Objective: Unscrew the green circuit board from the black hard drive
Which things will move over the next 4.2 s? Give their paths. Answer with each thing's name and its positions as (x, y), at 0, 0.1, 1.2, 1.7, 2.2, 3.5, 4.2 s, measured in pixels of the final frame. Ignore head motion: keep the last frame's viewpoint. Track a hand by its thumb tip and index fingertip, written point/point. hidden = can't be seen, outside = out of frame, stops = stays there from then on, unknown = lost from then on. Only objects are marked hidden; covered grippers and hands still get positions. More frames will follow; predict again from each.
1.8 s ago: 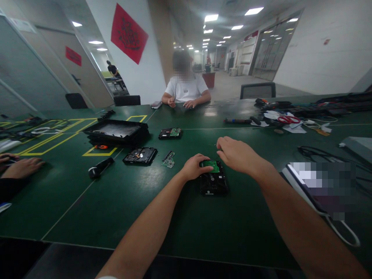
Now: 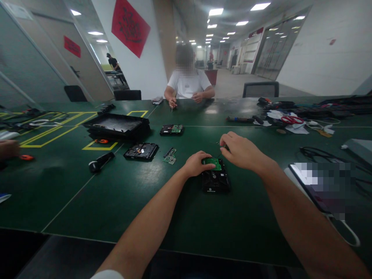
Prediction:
right hand: (223, 148)/(223, 147) (226, 150)/(221, 148) (225, 150)/(220, 147) (223, 149)/(221, 146) (220, 148)/(220, 146) (222, 152)/(226, 138) (224, 152)/(229, 138)

